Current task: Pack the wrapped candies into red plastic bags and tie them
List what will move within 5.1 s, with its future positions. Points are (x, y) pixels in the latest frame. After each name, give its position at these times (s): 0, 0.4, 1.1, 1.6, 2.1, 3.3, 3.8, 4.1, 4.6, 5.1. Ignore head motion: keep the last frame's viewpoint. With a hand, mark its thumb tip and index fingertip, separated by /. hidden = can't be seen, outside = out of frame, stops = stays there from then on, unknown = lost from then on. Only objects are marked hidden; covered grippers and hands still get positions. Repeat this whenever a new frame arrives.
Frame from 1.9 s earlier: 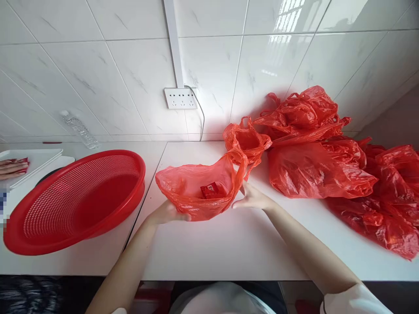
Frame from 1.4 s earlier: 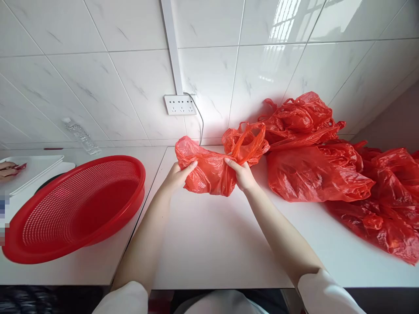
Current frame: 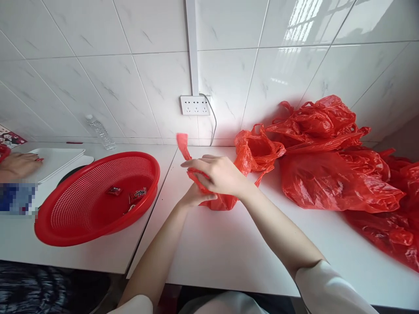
red plastic bag: (219, 196) (219, 185) (221, 193) (221, 190) (220, 191) (215, 201) (221, 197) (221, 202) (218, 195) (220, 209)
left hand: (221, 192)/(217, 167) (208, 171)/(210, 169) (213, 180)/(213, 166) (226, 198)/(226, 190) (207, 174)/(207, 182) (213, 179)/(223, 185) (216, 188)/(224, 181) (226, 199)/(226, 185) (214, 184)/(211, 181) (221, 190)/(220, 191)
right hand: (199, 172)/(181, 166) (235, 169)/(257, 145) (231, 166)/(226, 167) (223, 186)/(221, 187) (225, 179)/(221, 179) (231, 188)/(245, 196) (233, 182)/(227, 175) (227, 193)/(217, 183) (225, 189)/(221, 184) (222, 197)/(222, 195)

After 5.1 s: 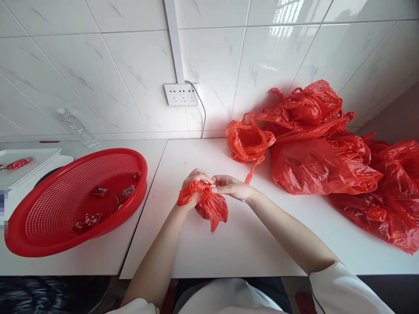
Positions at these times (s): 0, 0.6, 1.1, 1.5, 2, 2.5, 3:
red plastic bag: (211, 204) (214, 190) (212, 190) (207, 184) (208, 185) outside (359, 136)
left hand: (211, 184)/(210, 185) (209, 180)/(211, 191) (197, 172)/(197, 186) (190, 168)/(193, 166) (211, 184)/(206, 181) (208, 180)/(209, 179) (209, 182)/(209, 181)
right hand: (212, 192)/(212, 189) (231, 169)/(224, 171) (238, 174)/(238, 177) (228, 186)/(223, 174) (213, 189)/(214, 186) outside (368, 130)/(367, 129)

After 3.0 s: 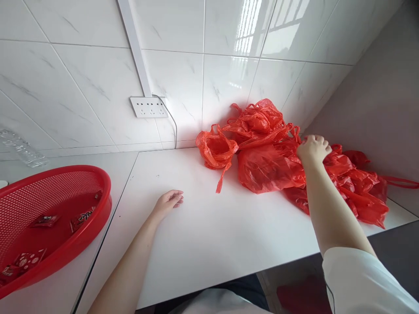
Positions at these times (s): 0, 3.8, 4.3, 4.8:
red plastic bag: (217, 148) (180, 209) (191, 197) (183, 200)
bunch of wrapped candies: (51, 237) (51, 237) (51, 237) (39, 250)
left hand: (182, 194)/(183, 194) (169, 213)/(172, 201) (62, 203)/(43, 200) (93, 206)/(92, 198)
right hand: (302, 139)/(302, 138) (185, 209)/(182, 197) (140, 218)/(140, 212) (73, 268)/(60, 252)

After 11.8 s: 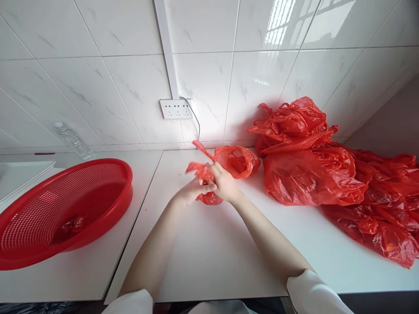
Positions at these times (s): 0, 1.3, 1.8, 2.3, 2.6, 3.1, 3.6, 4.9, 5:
red plastic bag: (208, 188) (208, 195) (203, 201) (214, 191) (207, 184) (205, 193) (204, 194) hidden hidden
left hand: (214, 181)/(209, 180) (207, 175)/(209, 186) (207, 172)/(216, 171) (199, 167)/(211, 167) (184, 159)/(194, 159) (195, 173)/(195, 173) (192, 171)/(189, 164) (196, 186)/(199, 179) (194, 186)/(198, 179)
right hand: (207, 178)/(202, 171) (211, 181)/(204, 168) (210, 178)/(207, 178) (232, 156)/(239, 162) (243, 160)/(253, 165) (237, 183)/(237, 175) (212, 193)/(211, 194) (232, 164)/(228, 163) (230, 166)/(231, 161)

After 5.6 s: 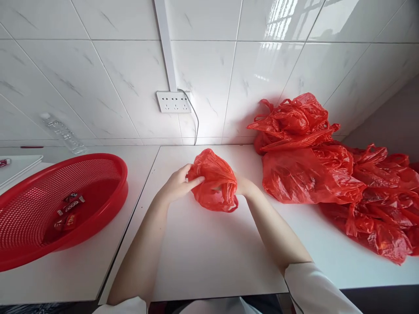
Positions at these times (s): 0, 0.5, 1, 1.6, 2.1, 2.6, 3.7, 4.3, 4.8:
red plastic bag: (213, 181) (204, 176) (200, 173) (192, 179) (203, 194) (202, 197) (203, 211) stops
small red plastic wad: hidden (243, 156) (228, 148) stops
bunch of wrapped candies: (69, 211) (69, 211) (69, 211) (69, 211) (69, 211) (69, 211) hidden (79, 226) hidden
left hand: (204, 177)/(201, 171) (179, 171)/(177, 167) (184, 172)/(189, 171) (178, 175)/(180, 176) (195, 190)/(193, 197) (185, 206)/(190, 195) unknown
right hand: (213, 187)/(219, 187) (244, 163)/(243, 157) (237, 166)/(236, 161) (212, 195)/(209, 191) (213, 189)/(209, 186) (214, 193)/(208, 186) (84, 247)/(70, 234) (85, 233)/(74, 228) (97, 213)/(88, 207)

